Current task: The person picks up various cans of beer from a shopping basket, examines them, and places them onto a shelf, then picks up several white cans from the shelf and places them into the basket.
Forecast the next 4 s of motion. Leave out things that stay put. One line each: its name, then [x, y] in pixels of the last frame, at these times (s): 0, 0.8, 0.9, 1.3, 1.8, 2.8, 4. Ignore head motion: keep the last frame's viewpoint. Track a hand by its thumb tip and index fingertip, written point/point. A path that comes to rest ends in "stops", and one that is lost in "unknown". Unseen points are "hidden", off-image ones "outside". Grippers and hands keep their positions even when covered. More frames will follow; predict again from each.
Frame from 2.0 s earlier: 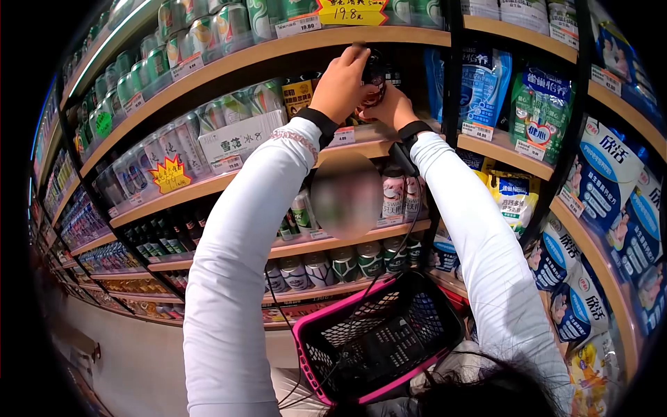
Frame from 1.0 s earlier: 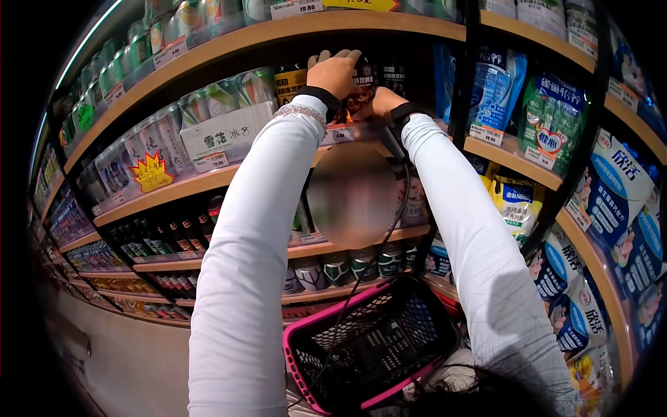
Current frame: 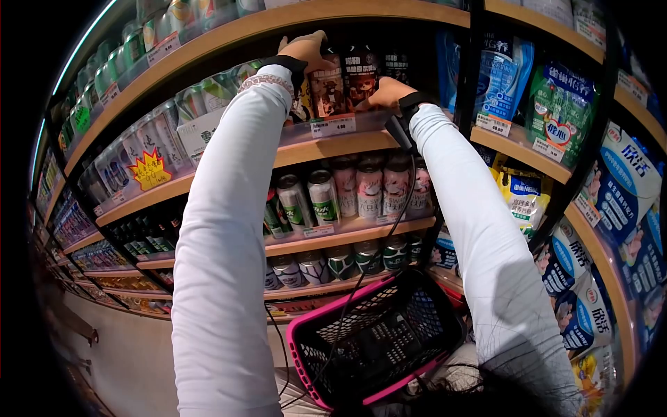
red can with black lid: hidden hidden hidden hidden hidden [365, 372] [378, 389]
left hand: [332, 66]/[323, 39] [330, 79]/[321, 48] [331, 134]/[324, 102] [367, 372]/[364, 359] [351, 356]/[345, 352] [366, 375]/[353, 369] [342, 373]/[354, 368]
right hand: [359, 108]/[364, 100] [374, 92]/[396, 65] [394, 103]/[412, 83] [395, 323]/[393, 320] [384, 352]/[382, 355] [363, 359]/[361, 369] [413, 390]/[392, 376]

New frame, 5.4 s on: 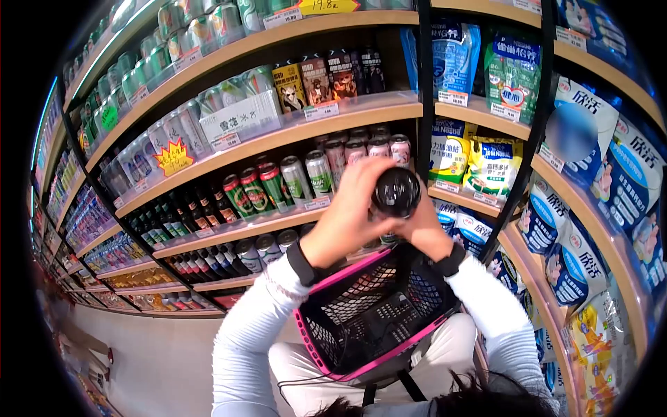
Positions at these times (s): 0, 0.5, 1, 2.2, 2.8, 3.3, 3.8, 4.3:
red can with black lid: [394, 198] [375, 59] [371, 71] [367, 75] stops
left hand: [397, 218]/[392, 161] [358, 63]/[368, 36] [358, 60]/[362, 43] [388, 203]/[395, 175] [384, 369]/[380, 355] stops
right hand: [377, 216]/[389, 175] [367, 79]/[377, 55] [365, 87]/[366, 73] [397, 144]/[400, 133] [394, 330]/[391, 329] [400, 333]/[395, 333] stops

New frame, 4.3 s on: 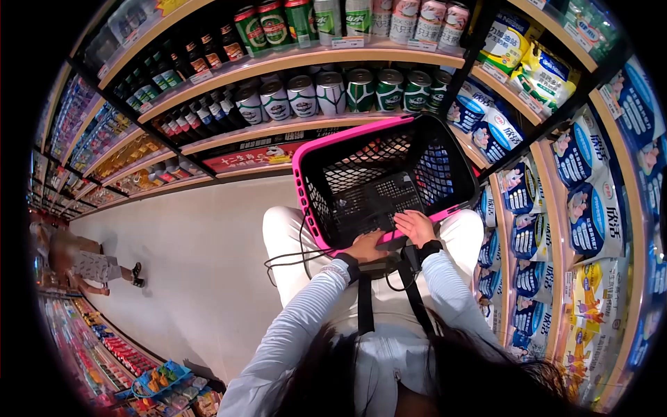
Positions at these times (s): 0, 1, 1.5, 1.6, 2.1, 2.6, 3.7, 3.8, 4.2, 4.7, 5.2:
black shopping basket with pink rim: [384, 186] [383, 182] [381, 181] [379, 184] [357, 182] [367, 176] [367, 188] [363, 187] [351, 188] stops
left hand: [387, 255]/[384, 231] [388, 253]/[383, 230] [384, 245]/[377, 233] [379, 246]/[372, 236] [346, 199]/[344, 193] [301, 196]/[277, 174] [281, 186]/[270, 167] [276, 185]/[267, 169] [263, 179]/[257, 165] [278, 180]/[275, 159] [332, 109]/[317, 99]
right hand: [411, 212]/[406, 211] [411, 211]/[406, 210] [404, 212]/[399, 212] [399, 215]/[393, 215] [342, 108]/[340, 103] [397, 173]/[404, 167] [412, 216]/[415, 216] [407, 216]/[409, 217] [387, 222]/[390, 222] [373, 173]/[379, 159] [329, 93]/[326, 68]

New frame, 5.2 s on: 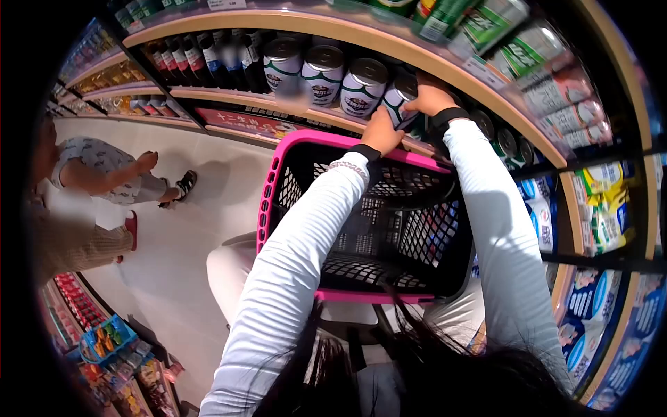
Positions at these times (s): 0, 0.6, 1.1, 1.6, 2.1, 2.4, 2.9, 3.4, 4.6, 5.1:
white and green beer can: [399, 102] [399, 104] [416, 153] [420, 330] [441, 332] [441, 339] [428, 363] [413, 283] [354, 211] [354, 211]
left hand: [401, 134]/[384, 106] [408, 133]/[384, 106] [363, 140]/[386, 141] [374, 306]/[399, 293] [413, 386]/[397, 343] [421, 404]/[394, 356] outside/[487, 367] [414, 327]/[459, 277] [360, 217]/[361, 190] [365, 222]/[361, 194]
right hand: [406, 108]/[417, 71] [401, 112]/[413, 75] [424, 185]/[449, 135] [436, 378]/[490, 352] [477, 377]/[473, 330] [479, 383]/[466, 335] [439, 404]/[456, 340] [427, 327]/[432, 256] [378, 198]/[357, 203] [383, 199]/[366, 207]

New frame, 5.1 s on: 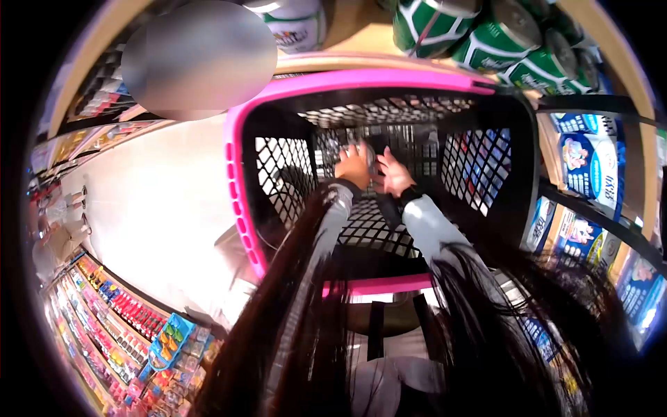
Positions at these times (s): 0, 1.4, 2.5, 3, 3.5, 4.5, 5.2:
white and green beer can: [294, 25] outside [417, 229] [426, 361] [421, 409] stops
left hand: [372, 177]/[360, 142] [299, 50]/[258, 25] [253, 335]/[273, 253] outside/[386, 396] outside outside outside
right hand: [388, 146]/[372, 156] [250, 31]/outside outside/[486, 366] outside outside outside outside

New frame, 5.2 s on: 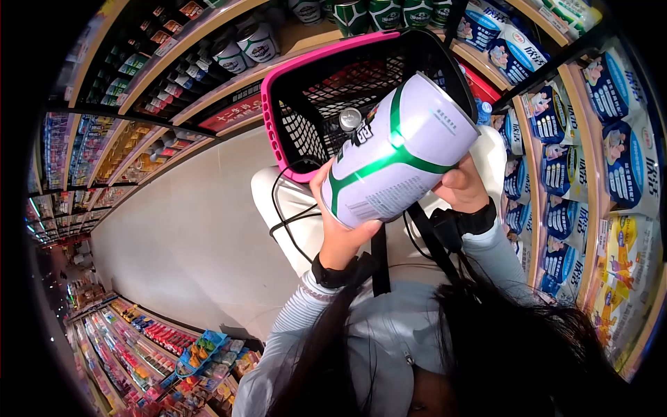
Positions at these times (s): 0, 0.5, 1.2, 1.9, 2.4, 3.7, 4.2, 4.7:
white and green beer can: [400, 152] [408, 150] [396, 61] [386, 94] [387, 118] [360, 115] stops
black shopping basket with pink rim: [365, 106] [365, 106] [365, 106] [365, 106] [365, 106] [365, 106] [365, 101] [349, 107]
left hand: [378, 221]/[331, 160] [391, 232]/[336, 152] [403, 72]/[384, 17] [391, 99]/[380, 75] [389, 118]/[379, 98] [375, 159]/[369, 140] [340, 165]/[339, 162] [324, 169]/[323, 166]
right hand: [443, 180]/[420, 117] [446, 166]/[428, 113] [384, 78]/[405, 24] [389, 86]/[387, 86] [393, 98]/[384, 108] [369, 131]/[362, 134] [342, 152]/[344, 154] [322, 158]/[324, 157]

